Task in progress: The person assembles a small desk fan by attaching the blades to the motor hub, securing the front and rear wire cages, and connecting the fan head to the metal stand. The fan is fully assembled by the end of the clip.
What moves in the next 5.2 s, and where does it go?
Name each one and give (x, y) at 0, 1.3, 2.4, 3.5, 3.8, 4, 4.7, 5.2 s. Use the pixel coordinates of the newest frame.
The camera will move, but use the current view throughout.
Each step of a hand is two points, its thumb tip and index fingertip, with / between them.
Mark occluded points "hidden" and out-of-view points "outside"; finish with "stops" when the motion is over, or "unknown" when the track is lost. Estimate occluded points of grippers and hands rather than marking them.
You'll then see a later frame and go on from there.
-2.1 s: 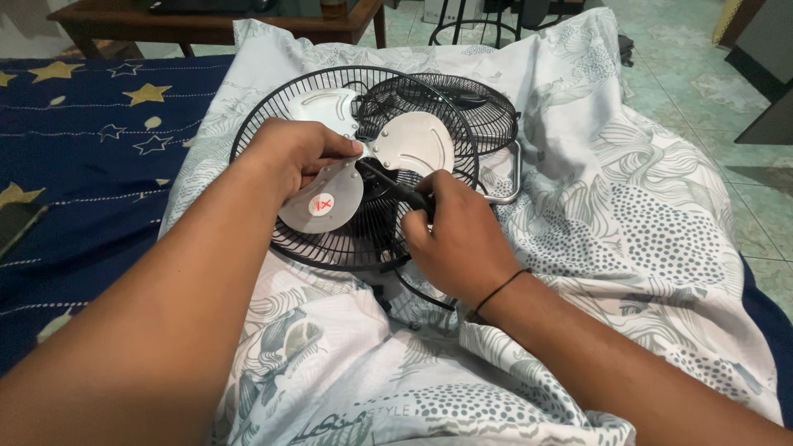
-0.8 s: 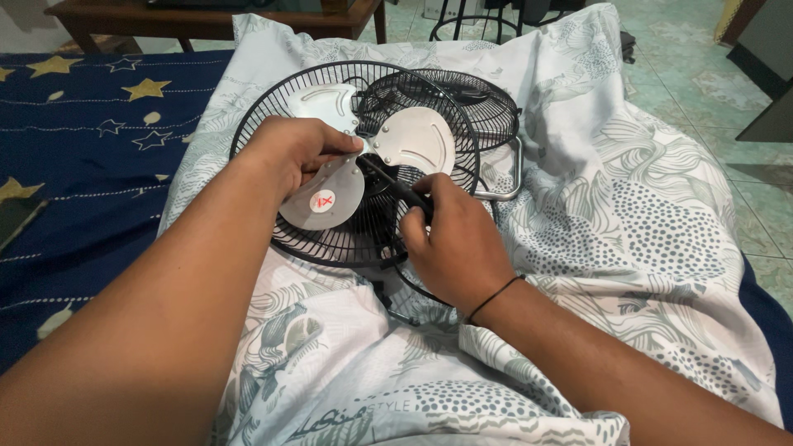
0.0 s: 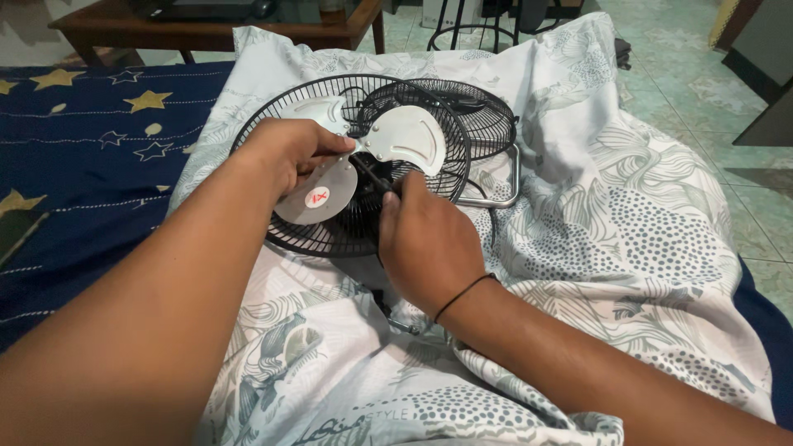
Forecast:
right hand: (386, 199)/(405, 202) (389, 199)/(409, 191) (388, 198)/(404, 188) (377, 187)/(394, 206) (375, 191)/(390, 218) (375, 203)/(392, 207) (389, 211)/(393, 206) (379, 188)/(390, 213)

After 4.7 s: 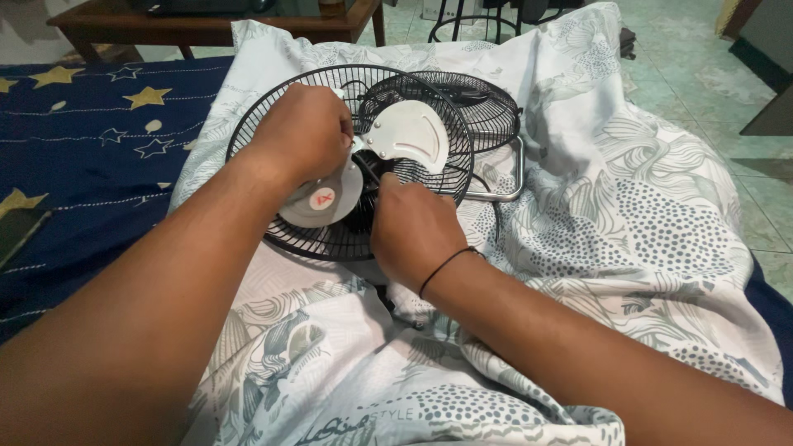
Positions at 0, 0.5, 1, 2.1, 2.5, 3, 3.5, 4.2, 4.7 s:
black-handled screwdriver: (375, 180) (377, 178) hidden (436, 245) stops
silver three-blade fan propeller: (357, 144) (356, 149) (356, 157) (367, 167) stops
fan body with black rear cage and metal stand: (352, 167) (351, 172) (354, 176) (365, 182) stops
left hand: (340, 137)/(346, 138) (339, 153)/(342, 151) (313, 179)/(302, 166) (244, 157)/(244, 135) stops
right hand: (390, 211)/(394, 205) (380, 187)/(391, 213) (513, 184)/(515, 174) (463, 210)/(469, 216) (450, 205)/(450, 146) (458, 196)/(459, 159) (461, 204)/(460, 150) (438, 233)/(438, 230) (439, 242)/(434, 241)

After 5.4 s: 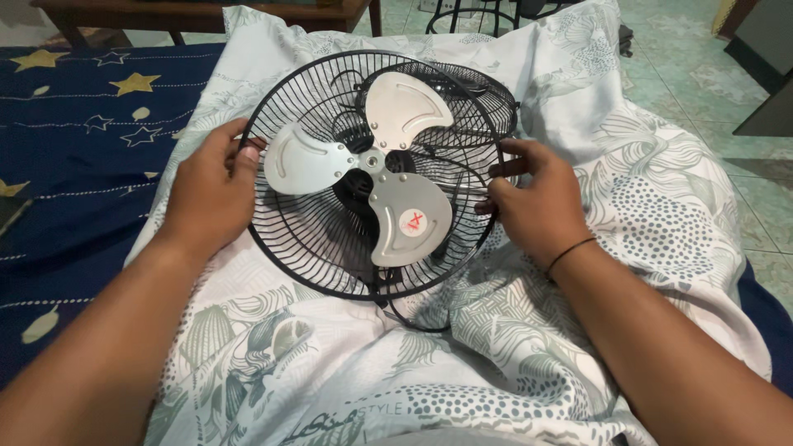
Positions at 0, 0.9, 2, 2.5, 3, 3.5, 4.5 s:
silver three-blade fan propeller: (372, 161) (374, 155) (381, 157) (390, 151) (393, 159) stops
fan body with black rear cage and metal stand: (370, 177) (374, 171) (383, 172) (391, 171) (393, 177) (388, 180) (381, 176)
black wire front cage with SEKAI badge: (439, 103) (443, 100) (604, 7) (615, 25) (562, 30) (424, 104) (389, 144)
left hand: (251, 152)/(245, 125) (252, 152)/(245, 130) (262, 147)/(257, 123) (277, 120)/(285, 126) (274, 137)/(282, 140) (226, 111)/(275, 116) (262, 82)/(276, 83)
right hand: (496, 181)/(500, 143) (505, 121)/(498, 118) (654, 53)/(682, 27) (682, 78)/(697, 63) (674, 74)/(677, 59) (572, 148)/(561, 138) (505, 138)/(509, 144)

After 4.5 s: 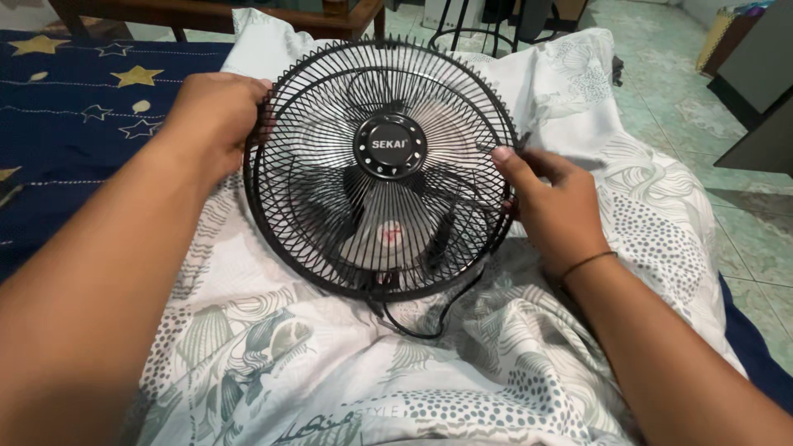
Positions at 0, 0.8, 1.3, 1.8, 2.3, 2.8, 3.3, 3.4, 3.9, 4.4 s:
silver three-blade fan propeller: (388, 171) (386, 160) (385, 149) (384, 151) (385, 155) (396, 167) (402, 172) stops
fan body with black rear cage and metal stand: (378, 185) (381, 174) (378, 165) (378, 169) (378, 175) (389, 184) stops
black wire front cage with SEKAI badge: (388, 154) (385, 143) (383, 137) (382, 141) (383, 146) (397, 162) (404, 167) stops
left hand: (267, 84)/(280, 86) (277, 92)/(278, 96) (274, 88)/(280, 98) (274, 94)/(282, 102) (273, 98)/(281, 106) (276, 108)/(289, 111) (261, 116)/(268, 110) (293, 127)/(267, 122) (334, 169)/(323, 176) (341, 184)/(331, 171)
right hand: (500, 156)/(503, 162) (490, 127)/(495, 150) (495, 121)/(497, 141) (488, 119)/(495, 138) (490, 126)/(490, 149) (503, 151)/(503, 170) (507, 160)/(520, 169) (508, 167)/(518, 177) (503, 167)/(507, 183) (505, 175)/(531, 150)

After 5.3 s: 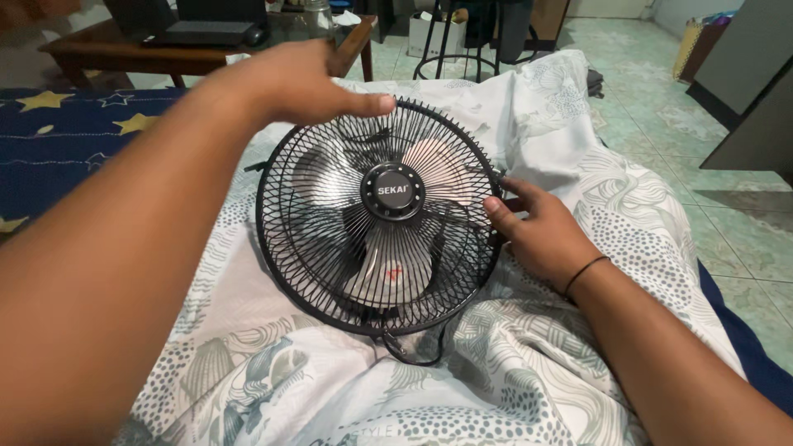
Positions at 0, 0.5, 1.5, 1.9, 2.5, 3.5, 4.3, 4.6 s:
silver three-blade fan propeller: (389, 204) (384, 211) (384, 206) (381, 202) (382, 187) (383, 200) (379, 206) (385, 195)
fan body with black rear cage and metal stand: (380, 219) (376, 225) (376, 220) (371, 217) (373, 205) (378, 214) (374, 218) (375, 209)
black wire front cage with SEKAI badge: (390, 198) (383, 206) (382, 201) (378, 197) (380, 173) (381, 188) (378, 195) (384, 179)
left hand: (387, 113)/(331, 74) (386, 162)/(364, 106) (388, 157)/(363, 112) (386, 154)/(366, 111) (381, 322)/(372, 196) (337, 200)/(272, 139) (306, 206)/(230, 222) (337, 222)/(308, 223)
right hand: (486, 204)/(497, 184) (477, 205)/(500, 180) (399, 354)/(418, 219) (405, 337)/(405, 221) (419, 311)/(426, 195) (460, 206)/(513, 177) (460, 224)/(494, 212) (466, 205)/(475, 223)

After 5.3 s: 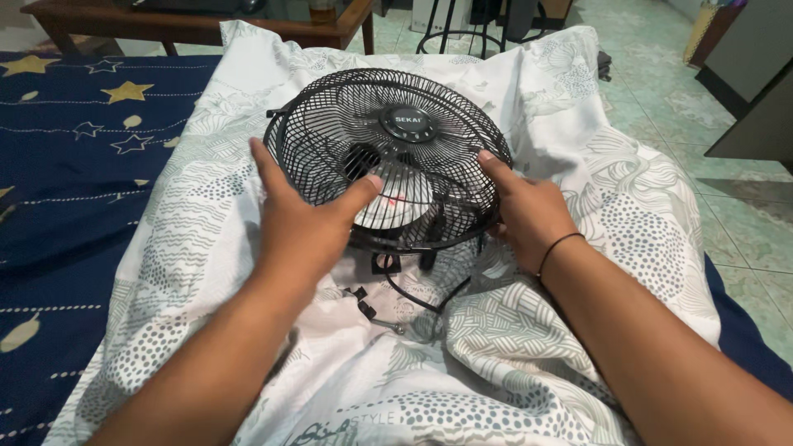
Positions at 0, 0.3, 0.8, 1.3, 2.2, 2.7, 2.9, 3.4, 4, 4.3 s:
silver three-blade fan propeller: (395, 152) (390, 157) (387, 167) (385, 171) (385, 169) (383, 130) (382, 131) (387, 139) (383, 154) (381, 151)
fan body with black rear cage and metal stand: (388, 170) (384, 175) (381, 180) (378, 186) (377, 184) (386, 156) (385, 157) (389, 159) (381, 173) (378, 169)
black wire front cage with SEKAI badge: (401, 133) (396, 140) (388, 152) (385, 159) (385, 156) (389, 111) (388, 111) (393, 123) (384, 138) (381, 135)
left hand: (370, 182)/(252, 153) (324, 145)/(289, 157) (316, 162)/(298, 160) (333, 165)/(259, 165) (339, 169)/(268, 161) (350, 90)/(340, 126) (350, 91)/(341, 131) (357, 106)/(343, 130) (337, 143)/(260, 145) (337, 130)/(267, 147)
right hand: (484, 155)/(481, 190) (480, 164)/(487, 196) (470, 189)/(496, 181) (465, 199)/(502, 184) (471, 190)/(495, 175) (472, 108)/(477, 136) (470, 113)/(474, 136) (476, 141)/(477, 156) (383, 270)/(429, 292) (374, 256)/(425, 280)

